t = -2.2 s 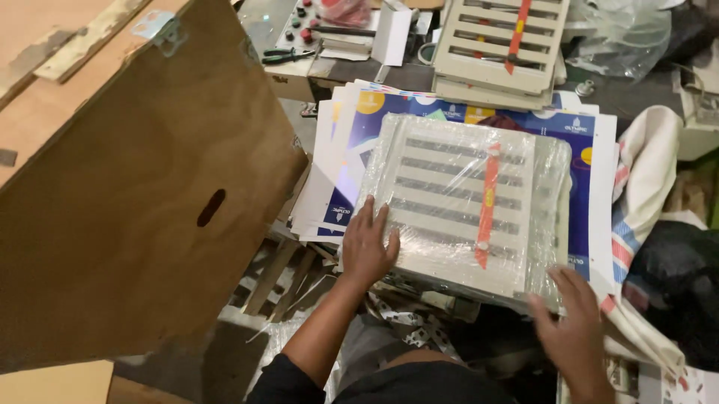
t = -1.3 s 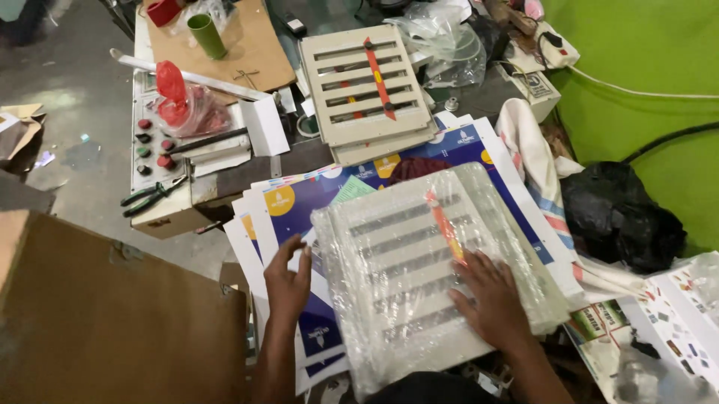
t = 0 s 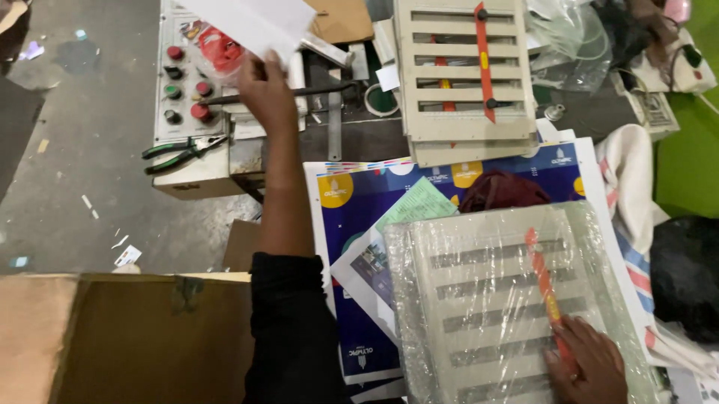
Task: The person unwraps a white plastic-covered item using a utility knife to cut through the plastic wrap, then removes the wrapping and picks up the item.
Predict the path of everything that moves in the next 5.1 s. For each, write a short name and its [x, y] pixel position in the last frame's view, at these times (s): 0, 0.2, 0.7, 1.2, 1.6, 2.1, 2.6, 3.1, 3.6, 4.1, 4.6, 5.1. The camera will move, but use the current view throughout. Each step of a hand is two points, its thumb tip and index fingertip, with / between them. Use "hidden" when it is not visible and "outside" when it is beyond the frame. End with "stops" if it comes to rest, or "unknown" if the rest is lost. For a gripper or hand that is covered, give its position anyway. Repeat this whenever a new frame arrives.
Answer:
folded white paper: [253, 20] [256, 22] [318, 97] stops
small black plastic bag: [625, 31] [625, 31] [625, 31] [625, 31] [625, 31] [625, 31] [625, 31] [625, 31] [625, 31] outside outside outside
clear plastic bag with tubing: [567, 45] [567, 45] [567, 45] [567, 45] [567, 45] [567, 45] [567, 45] [567, 45] [567, 45] outside outside outside
left hand: [271, 55]/[273, 66] [281, 66]/[281, 68] [386, 146]/[365, 130] [509, 305]/[494, 255] [508, 299]/[492, 254] [509, 301]/[496, 259] [500, 282]/[479, 235] [489, 279]/[475, 240] [457, 289]/[445, 248] [444, 289]/[429, 248] [437, 289]/[425, 248] [432, 288]/[419, 248]
right hand: [550, 353]/[561, 325] [551, 358]/[561, 327] [555, 368]/[563, 336] [568, 382]/[573, 355] [567, 377]/[567, 356] [572, 366]/[571, 347] [594, 360]/[582, 330] [602, 137]/[612, 119] [597, 63]/[645, 66] [562, 8]/outside [566, 16]/outside [577, 21]/[593, 5]

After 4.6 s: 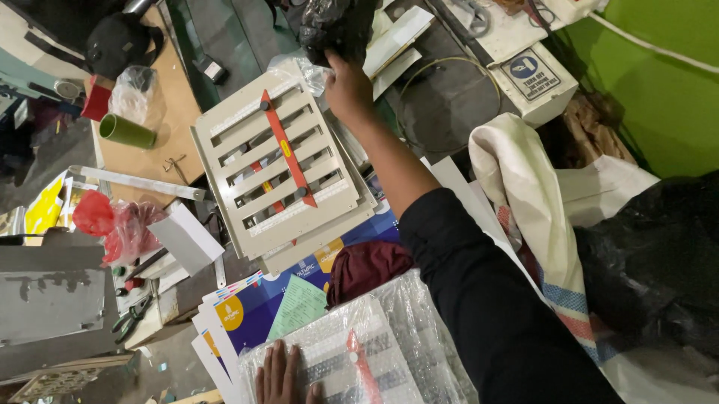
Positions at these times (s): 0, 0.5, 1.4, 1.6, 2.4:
small black plastic bag: [335, 25] [360, 26] [427, 51] stops
clear plastic bag with tubing: [306, 67] [314, 60] [370, 67] stops
left hand: [317, 380]/[292, 348] [316, 379]/[291, 348] [315, 383]/[289, 353] [313, 383]/[287, 357] [301, 373]/[292, 358]
right hand: [328, 75]/[328, 51] [338, 76]/[342, 53] [473, 36]/[488, 44] [481, 9]/outside [507, 31]/[520, 19]

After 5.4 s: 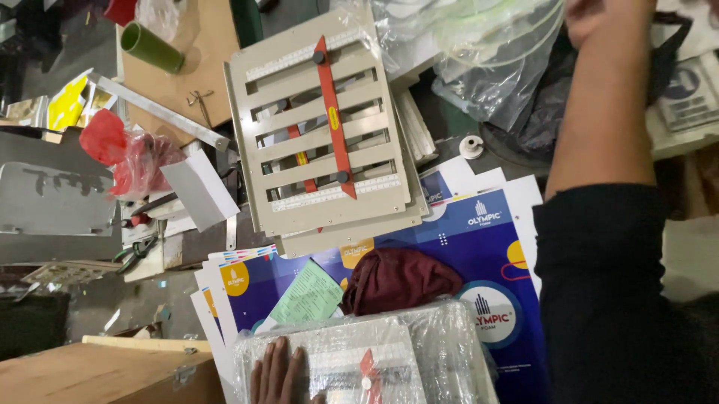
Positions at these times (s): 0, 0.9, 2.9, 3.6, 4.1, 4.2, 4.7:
yellow utility knife: hidden [307, 144] outside outside outside outside outside
left hand: [321, 386]/[296, 349] [322, 378]/[281, 336] outside outside outside outside outside

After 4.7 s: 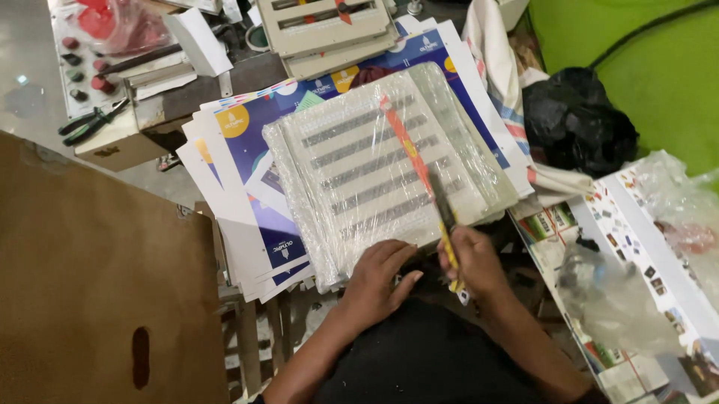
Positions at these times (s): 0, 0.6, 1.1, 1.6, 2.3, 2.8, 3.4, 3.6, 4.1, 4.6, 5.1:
clear plastic wrap: [371, 172] [371, 172] [371, 172] [371, 172] [370, 182] [376, 175] [379, 154] [388, 150] [378, 161] [370, 171] [371, 166]
yellow utility knife: [445, 224] [421, 95] [445, 147] [526, 251] [488, 166] [486, 158] [503, 149] [520, 163] [502, 236] [494, 262] [488, 230]
left hand: [418, 276]/[414, 248] [409, 259]/[403, 220] [410, 254]/[403, 216] [411, 229]/[402, 189] [409, 120]/[406, 105] [431, 165]/[424, 154] [465, 237]/[454, 211] [459, 223]/[459, 209] [457, 213]/[456, 206] [459, 214]/[454, 207] [455, 221]/[459, 211]
right hand: [455, 231]/[443, 247] [428, 110]/[427, 87] [459, 162]/[451, 141] [542, 274]/[534, 243] [479, 181]/[478, 175] [481, 176]/[483, 164] [493, 166]/[501, 150] [517, 176]/[515, 163] [500, 258]/[511, 228] [495, 288]/[505, 259] [485, 248]/[493, 220]

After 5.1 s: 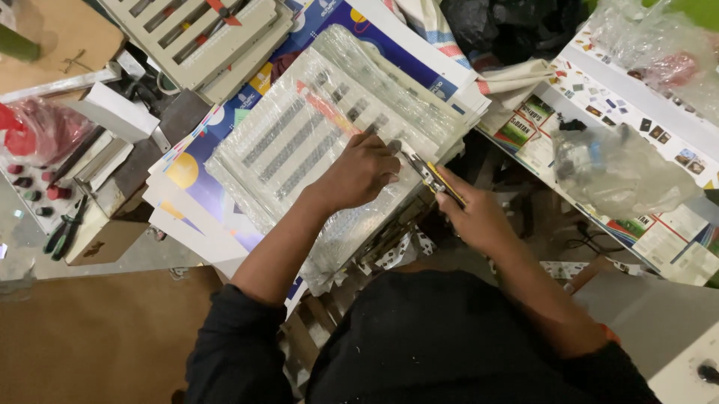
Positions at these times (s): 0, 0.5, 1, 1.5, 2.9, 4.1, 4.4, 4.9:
clear plastic wrap: [294, 163] [290, 161] [287, 162] [275, 171] [280, 173] [282, 175] [280, 182] [273, 173]
yellow utility knife: [436, 180] [450, 221] [427, 237] [430, 255] [385, 264] [426, 199] [434, 146] [368, 97]
left hand: [396, 184]/[396, 173] [381, 210]/[378, 191] [374, 210]/[374, 198] [336, 217]/[336, 206] [329, 228]/[325, 225] [340, 270]/[335, 244] [362, 120]/[336, 89] [318, 92]/[314, 89]
right hand: [439, 198]/[439, 168] [461, 242]/[458, 210] [440, 256]/[431, 224] [449, 274]/[435, 243] [402, 274]/[381, 250] [440, 220]/[427, 194] [441, 163]/[435, 134] [377, 117]/[372, 78]

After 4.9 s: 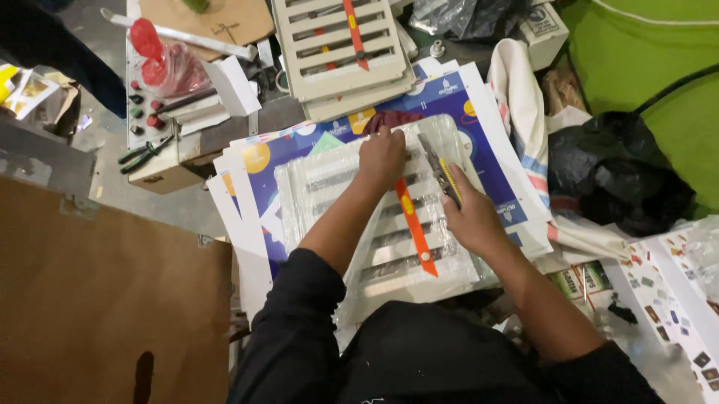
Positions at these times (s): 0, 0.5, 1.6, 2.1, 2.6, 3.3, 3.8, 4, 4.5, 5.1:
clear plastic wrap: [328, 202] [328, 198] [327, 195] [278, 234] [303, 260] [304, 255] [308, 254] [308, 251] [317, 250] [293, 253]
yellow utility knife: [443, 176] [428, 158] [411, 141] [416, 142] [410, 140] [409, 144] stops
left hand: [399, 148]/[396, 144] [393, 148]/[390, 145] [304, 134]/[309, 141] [177, 196]/[189, 190] [314, 154]/[274, 135] [314, 174]/[314, 173] [319, 167]/[300, 159] [314, 167]/[302, 163] [279, 165]/[287, 178] [305, 189]/[288, 172]
right hand: [443, 197]/[454, 161] [430, 179]/[438, 147] [407, 163]/[421, 132] [412, 161]/[424, 129] [410, 161]/[420, 131] [408, 161]/[414, 132] stops

